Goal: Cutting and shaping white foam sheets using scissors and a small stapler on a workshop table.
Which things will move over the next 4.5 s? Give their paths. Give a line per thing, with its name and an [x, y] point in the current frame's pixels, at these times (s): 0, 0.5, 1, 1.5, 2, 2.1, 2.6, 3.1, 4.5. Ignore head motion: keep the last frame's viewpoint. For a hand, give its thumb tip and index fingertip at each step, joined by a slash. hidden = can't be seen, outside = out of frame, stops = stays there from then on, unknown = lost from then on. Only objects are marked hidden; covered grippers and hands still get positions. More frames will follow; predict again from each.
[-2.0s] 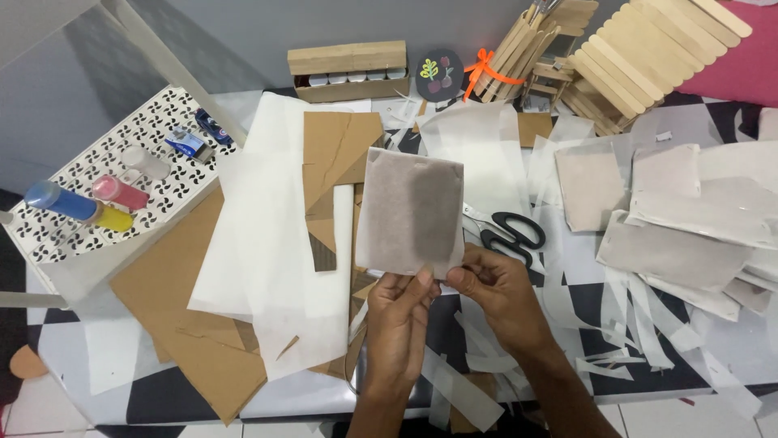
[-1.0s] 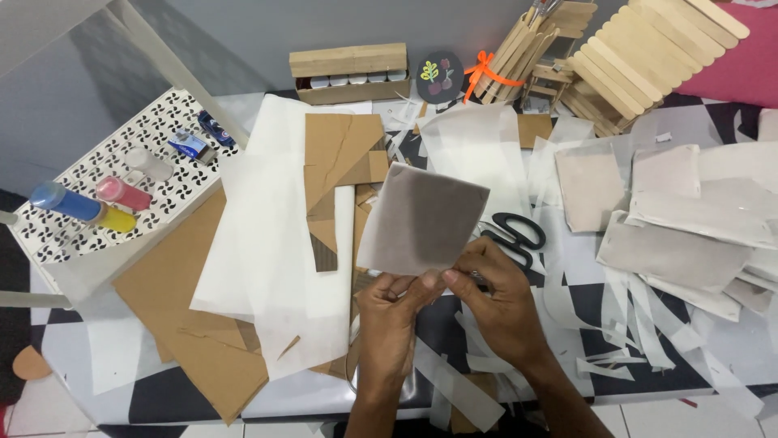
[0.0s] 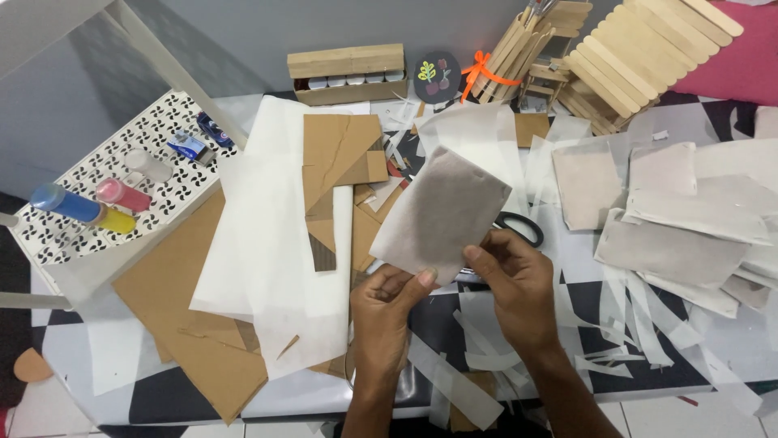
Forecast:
white foam-covered cardboard panel: [440, 217] [402, 207] [465, 238] [400, 211] [415, 225] [418, 226] [420, 228] [438, 229] [436, 207]
small purple stapler: [468, 276] [460, 274] [456, 278] [450, 283] [458, 292] [458, 292] [461, 292] [468, 285] [453, 275]
left hand: [433, 274]/[428, 273] [407, 267]/[399, 260] [417, 278]/[420, 270] [408, 269]/[400, 277] [423, 273]/[416, 270] [424, 273]/[417, 265] [428, 274]/[422, 262] [433, 275]/[429, 274] [422, 266]/[415, 267]
right hand: [470, 250]/[465, 244] [451, 289]/[452, 253] [465, 282]/[464, 265] [453, 299]/[433, 254] [432, 304]/[430, 263] [431, 304]/[430, 265] [435, 303]/[431, 264] [450, 293]/[445, 263] [463, 261]/[458, 238]

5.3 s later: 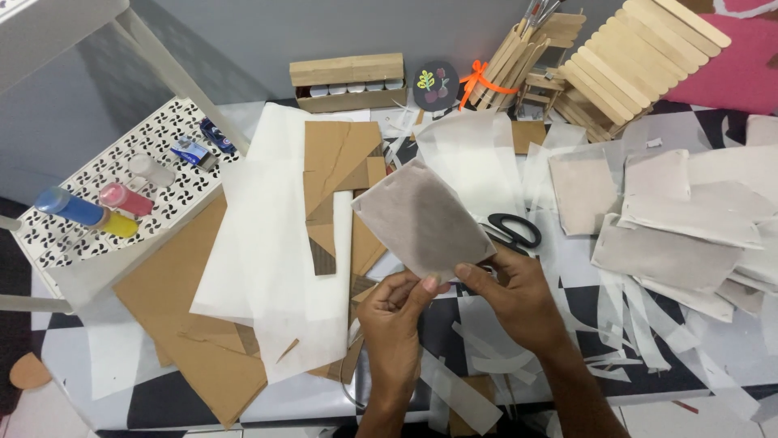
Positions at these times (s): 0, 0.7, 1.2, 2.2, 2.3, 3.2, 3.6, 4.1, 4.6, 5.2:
white foam-covered cardboard panel: [423, 221] [411, 220] [404, 225] [379, 232] [374, 231] [374, 238] [383, 240] [399, 244] [394, 242] [436, 230]
small purple stapler: hidden hidden hidden [463, 277] [461, 274] [445, 285] [448, 281] [463, 277] [486, 268] [521, 248]
left hand: [435, 277]/[431, 275] [435, 274]/[432, 283] [399, 259]/[416, 278] [395, 262]/[383, 247] [391, 262]/[380, 253] [393, 266]/[380, 249] [402, 266]/[382, 242] [419, 268]/[405, 258] [415, 266]/[398, 244] [408, 267]/[403, 271]
right hand: [459, 269]/[447, 245] [444, 275]/[444, 285] [441, 275]/[432, 263] [455, 275]/[452, 257] [454, 291]/[459, 257] [436, 295]/[436, 266] [442, 290]/[437, 264] [457, 283]/[455, 273] [464, 283]/[480, 251] [483, 262]/[517, 240]

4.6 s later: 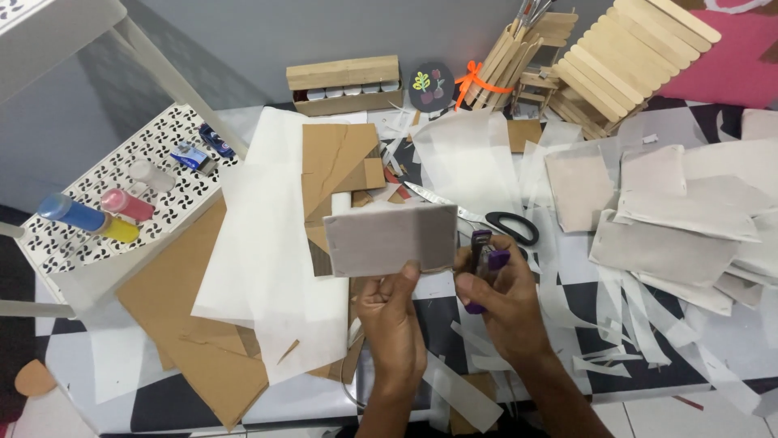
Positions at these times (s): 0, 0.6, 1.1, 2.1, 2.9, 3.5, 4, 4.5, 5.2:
white foam-covered cardboard panel: [391, 241] [432, 229] [423, 232] [426, 237] [443, 241] [381, 239] [406, 263] [469, 189] [445, 211]
small purple stapler: [483, 265] [516, 244] [502, 254] [438, 288] [458, 293] [464, 260] [468, 266] [472, 275] [468, 270]
left hand: [412, 264]/[395, 243] [405, 266]/[401, 270] [401, 257]/[388, 248] [414, 269]/[389, 241] [429, 272]/[406, 242] [347, 260]/[341, 238] [376, 256]/[383, 241] [362, 235]/[354, 203] [419, 247]/[409, 237]
right hand: [461, 280]/[476, 248] [479, 259]/[512, 236] [462, 266]/[485, 246] [428, 305]/[433, 258] [442, 293]/[438, 272] [458, 275]/[467, 242] [450, 272]/[448, 258] [478, 233]/[483, 219] [447, 252]/[449, 246]

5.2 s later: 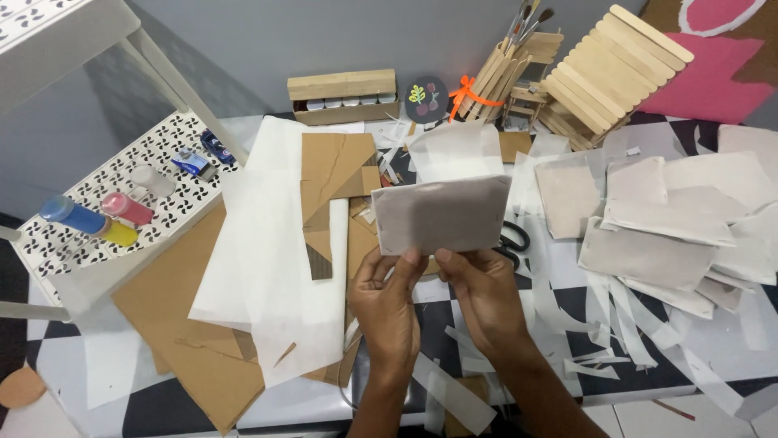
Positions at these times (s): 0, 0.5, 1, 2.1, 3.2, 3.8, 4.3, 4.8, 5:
white foam-covered cardboard panel: [440, 215] [409, 215] [418, 220] [450, 233] [380, 242] [371, 245] [378, 244] [361, 260] [353, 263]
small purple stapler: [461, 273] [459, 271] [436, 286] [452, 292] [475, 284] stops
L-shaped white foam offcut: [457, 152] [457, 152] [457, 152] [457, 152] [457, 168] [461, 146] [483, 94] [479, 144] [477, 157]
left hand: [414, 249]/[405, 240] [384, 251]/[369, 235] [394, 258]/[380, 243] [418, 263]/[401, 248] [335, 251]/[335, 232] [328, 251]/[333, 240] [328, 244]/[319, 229] [306, 251]/[311, 241] [298, 256]/[302, 246]
right hand: [442, 254]/[443, 249] [450, 286]/[462, 250] [432, 295]/[430, 254] [448, 290]/[445, 267] [479, 163]/[486, 126] [477, 87]/[480, 97] outside unknown

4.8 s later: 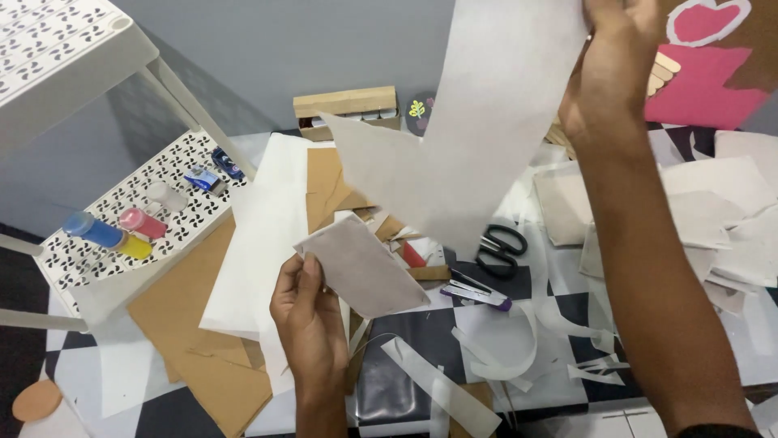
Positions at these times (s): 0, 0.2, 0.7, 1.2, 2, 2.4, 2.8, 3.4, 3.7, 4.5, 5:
white foam-covered cardboard panel: [361, 268] [353, 271] [345, 256] [415, 201] [458, 174] [492, 191] [516, 189] [516, 189] [516, 189] hidden hidden
black-handled scissors: [496, 249] [496, 249] [496, 249] hidden hidden hidden hidden hidden hidden [492, 261] [554, 304]
L-shaped white foam offcut: [473, 156] [473, 168] [473, 200] [513, 142] stops
large rolled white foam sheet: [260, 252] [260, 252] [260, 252] [260, 252] [224, 248] [229, 234] [363, 229] [361, 216] [358, 213] [366, 215] [365, 220]
left hand: [309, 260]/[314, 251] [302, 265]/[305, 256] [296, 259]/[298, 255] [323, 255]/[312, 235] [190, 234]/[167, 210] [186, 168]/[138, 97] [426, 179]/[408, 111] [410, 169]/[393, 100] [431, 189]/[422, 119] [430, 228]/[417, 195] [396, 299]/[409, 265]

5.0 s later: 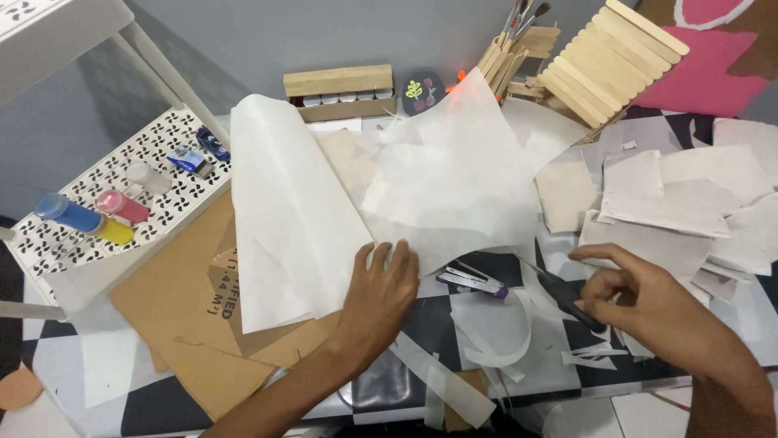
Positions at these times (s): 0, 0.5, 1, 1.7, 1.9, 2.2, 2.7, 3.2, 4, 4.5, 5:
black-handled scissors: [562, 293] [500, 345] [461, 348] [458, 327] [453, 325] [449, 318] [448, 314] [448, 308] [447, 270] [444, 260] [445, 252]
left hand: [395, 286]/[410, 252] [408, 228]/[417, 217] [421, 247]/[424, 234] [408, 266]/[424, 249] [410, 264]/[428, 246] [410, 262]/[426, 246] [409, 263]/[428, 248] [406, 267]/[428, 250] [429, 261]/[437, 257] [421, 269]/[436, 259] [430, 268]/[439, 262]
right hand: [584, 305]/[566, 264] [510, 408]/[479, 346] [464, 422]/[444, 355] [450, 369]/[443, 330] [447, 370]/[435, 330] [437, 352]/[430, 317] [440, 344]/[431, 320] [439, 339]/[431, 313] [436, 288]/[427, 276] [433, 279]/[426, 267] [435, 270]/[430, 263]

